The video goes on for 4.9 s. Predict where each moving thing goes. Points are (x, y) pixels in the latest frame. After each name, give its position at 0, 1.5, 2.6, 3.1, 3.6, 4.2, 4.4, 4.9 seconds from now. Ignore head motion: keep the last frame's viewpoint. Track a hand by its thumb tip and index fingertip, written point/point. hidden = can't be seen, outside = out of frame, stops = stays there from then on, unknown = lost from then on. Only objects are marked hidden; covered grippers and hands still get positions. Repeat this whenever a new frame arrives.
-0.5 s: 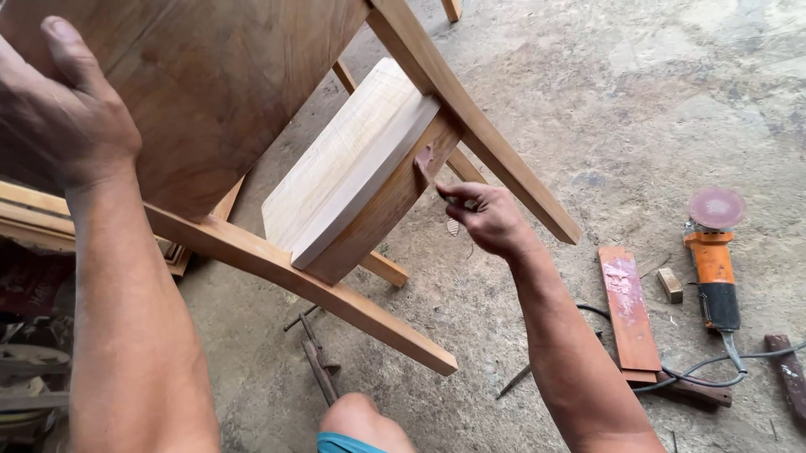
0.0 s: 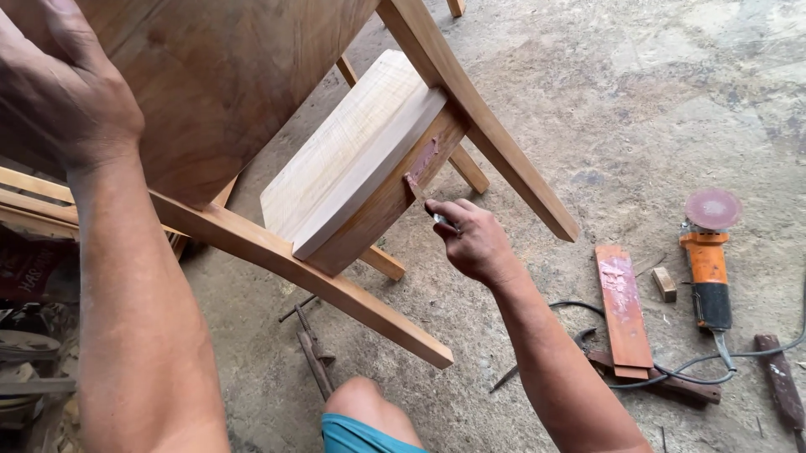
small putty knife: (424, 203) (427, 206) (469, 161) (465, 158) (456, 163) (421, 202) (436, 196) (462, 158)
left hand: (62, 31)/(25, 18) (59, 44)/(22, 16) (61, 31)/outside (61, 38)/outside (62, 49)/(5, 12) (65, 46)/(20, 7) (65, 49)/(24, 11) (71, 47)/(27, 19)
right hand: (433, 226)/(427, 209) (455, 222)/(439, 203) (478, 185)/(468, 157) (482, 186)/(470, 155) (464, 192)/(455, 169) (428, 214)/(411, 191) (440, 209)/(429, 182) (470, 180)/(463, 155)

